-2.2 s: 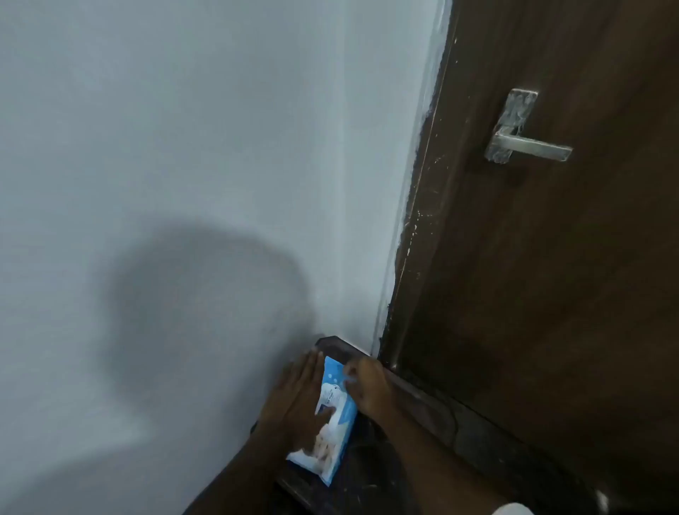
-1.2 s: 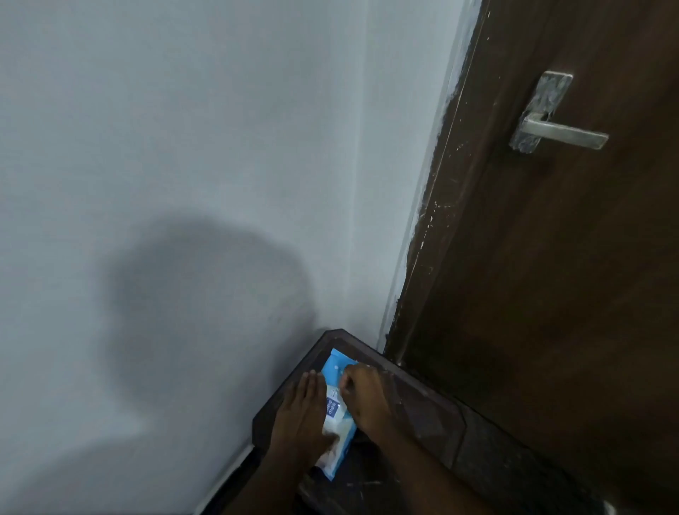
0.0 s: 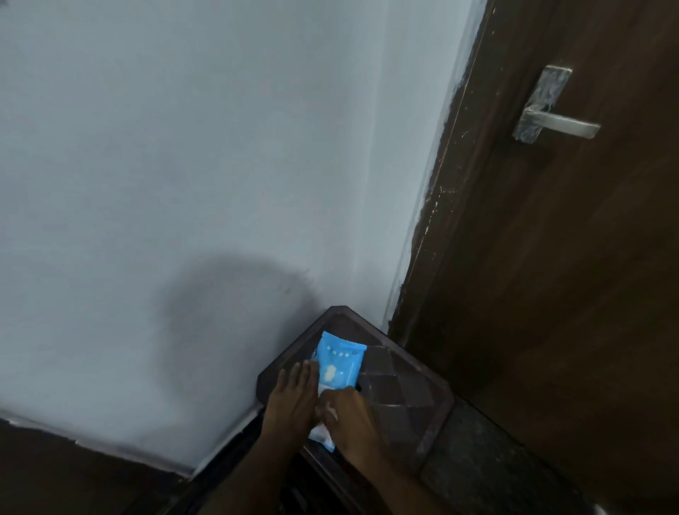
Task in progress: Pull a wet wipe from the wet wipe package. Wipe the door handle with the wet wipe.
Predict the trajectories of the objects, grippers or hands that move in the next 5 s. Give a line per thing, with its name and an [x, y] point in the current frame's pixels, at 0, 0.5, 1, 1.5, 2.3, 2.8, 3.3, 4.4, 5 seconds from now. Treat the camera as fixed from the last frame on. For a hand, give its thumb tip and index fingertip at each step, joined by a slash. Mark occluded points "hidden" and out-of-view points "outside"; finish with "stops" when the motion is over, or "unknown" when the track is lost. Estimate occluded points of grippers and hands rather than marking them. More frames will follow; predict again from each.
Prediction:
blue wet wipe package: [333, 390] [325, 388] [333, 369] [330, 367] [364, 357] [364, 357] hidden hidden hidden
white wet wipe: hidden hidden hidden [343, 356] [417, 277] [581, 142] [621, 35] [590, 56] [569, 78]
left hand: [325, 404]/[311, 358] [339, 419]/[309, 363] [321, 394]/[321, 343] [318, 392]/[323, 339] [405, 294]/[411, 261] [562, 83]/[571, 85] [602, 5]/[602, 22] [560, 55]/[573, 55] [572, 64]/[550, 69]
right hand: [318, 415]/[318, 410] [338, 361]/[339, 361] [333, 354]/[338, 347] [351, 354]/[354, 345] [437, 269]/[440, 270] [608, 116]/[615, 112] [666, 43]/[672, 11] [605, 56]/[624, 48] [585, 82]/[584, 68]

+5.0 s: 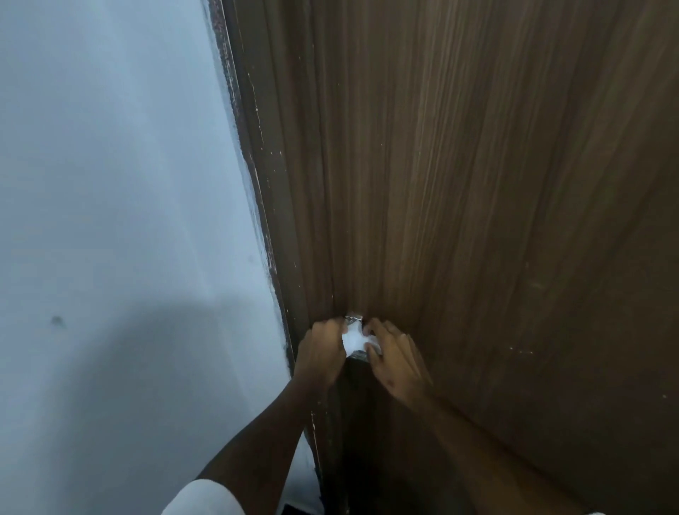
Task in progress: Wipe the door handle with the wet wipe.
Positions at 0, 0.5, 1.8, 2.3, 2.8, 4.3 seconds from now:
white wet wipe: [358, 340] [358, 347] [363, 356] [355, 350] [379, 362] [346, 325]
left hand: [355, 334]/[345, 329] [345, 352]/[352, 341] [358, 364]/[361, 342] [341, 363]/[351, 337] [359, 376]/[376, 352] [347, 355]/[346, 317]
right hand: [369, 343]/[365, 328] [373, 355]/[367, 349] [381, 372]/[376, 360] [363, 371]/[360, 350] [386, 379]/[385, 356] [371, 367]/[357, 340]

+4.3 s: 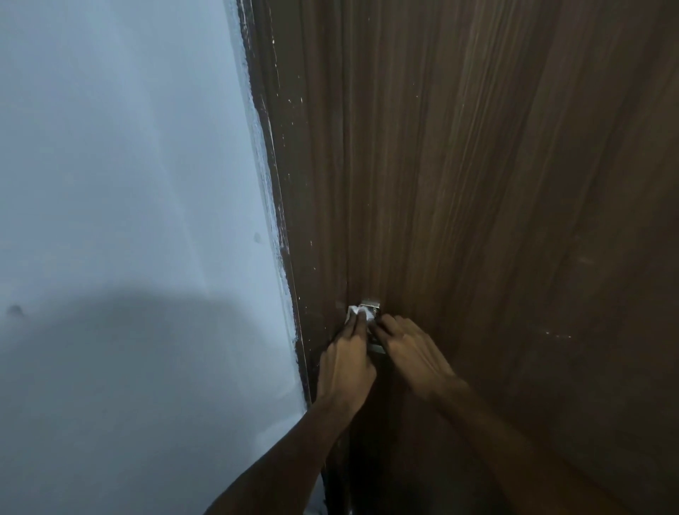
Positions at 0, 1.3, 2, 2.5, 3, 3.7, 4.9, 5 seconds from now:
white wet wipe: [362, 314] [353, 319] [365, 336] [373, 349] [366, 345] [366, 348] [387, 366] [402, 370]
left hand: [365, 347]/[361, 305] [367, 343]/[359, 319] [365, 359]/[365, 340] [382, 358]/[379, 342] [373, 373]/[373, 343] [372, 376]/[380, 347] [377, 378]/[387, 366] [379, 380]/[389, 369]
right hand: [391, 359]/[375, 331] [381, 363]/[365, 327] [395, 356]/[376, 332] [420, 372]/[410, 362] [385, 360]/[387, 347] [381, 370]/[377, 356] [391, 374]/[397, 362] [406, 374]/[420, 364]

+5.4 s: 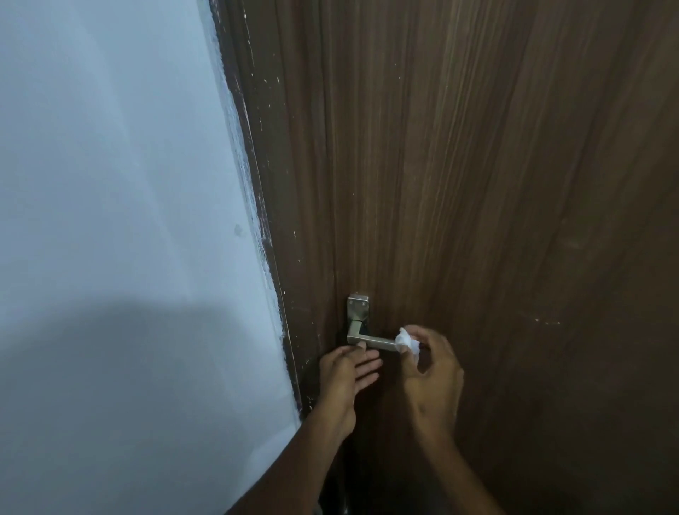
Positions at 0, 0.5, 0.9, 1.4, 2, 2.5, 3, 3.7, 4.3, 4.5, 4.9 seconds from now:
white wet wipe: [408, 343] [391, 361] [379, 356] [367, 316] [342, 320] [341, 323] [357, 310] [369, 305] [347, 328] [340, 343] [347, 343]
left hand: [363, 349]/[368, 346] [356, 336]/[362, 340] [350, 336]/[357, 342] [345, 356]/[346, 351] [346, 368]/[338, 332] [347, 359]/[346, 324] [359, 342]/[351, 311] [371, 335]/[368, 303] [359, 359]/[364, 338] [361, 367]/[370, 356] [362, 356]/[359, 341]
right hand: [404, 349]/[405, 329] [395, 350]/[394, 334] [384, 373]/[380, 343] [373, 327]/[367, 309] [349, 362]/[350, 355] [355, 338]/[337, 327] [378, 361]/[356, 321] [386, 340]/[366, 308] [365, 348]/[348, 327] [359, 353]/[345, 334] [384, 347]/[377, 335]

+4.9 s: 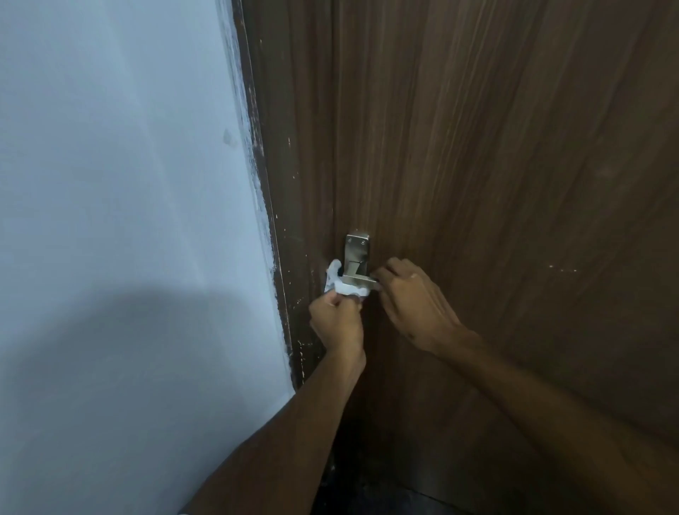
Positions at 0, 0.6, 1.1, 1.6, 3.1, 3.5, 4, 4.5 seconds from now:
white wet wipe: [342, 282] [352, 225] [355, 258] [409, 279] [380, 277] [340, 274] [344, 312] [344, 290]
left hand: [357, 297]/[355, 282] [369, 267]/[362, 228] [371, 296]/[370, 274] [407, 333]/[421, 297] [373, 302]/[366, 280] [354, 315]/[364, 286] [343, 316]/[352, 310] [351, 320]/[353, 284]
right hand: [380, 288]/[374, 277] [379, 262]/[372, 240] [381, 287]/[363, 261] [422, 303]/[415, 277] [393, 278]/[392, 267] [344, 275]/[344, 270] [352, 347]/[346, 311] [364, 328]/[354, 290]

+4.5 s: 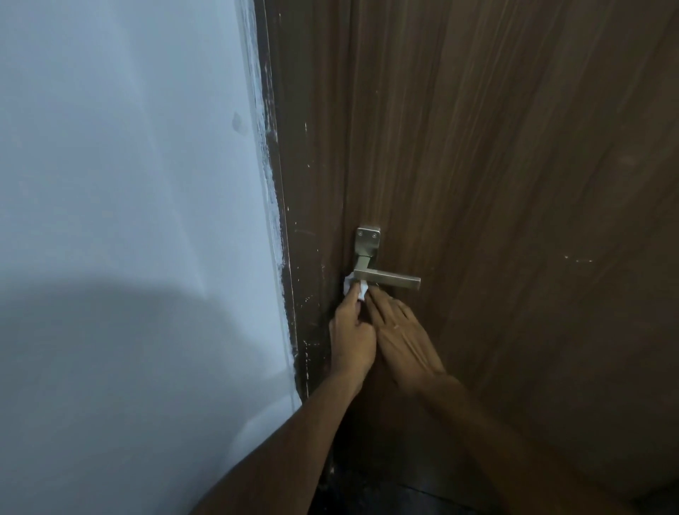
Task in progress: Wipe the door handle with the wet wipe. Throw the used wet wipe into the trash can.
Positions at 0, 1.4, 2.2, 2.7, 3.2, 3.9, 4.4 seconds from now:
white wet wipe: [355, 287] [365, 252] [390, 260] [464, 197] hidden hidden hidden
left hand: [363, 317]/[363, 280] [385, 292]/[387, 266] [414, 275]/[404, 250] [399, 129]/[399, 119] unknown
right hand: [377, 326]/[366, 286] [398, 298]/[381, 261] [415, 294]/[389, 260] [494, 370]/[486, 147] unknown

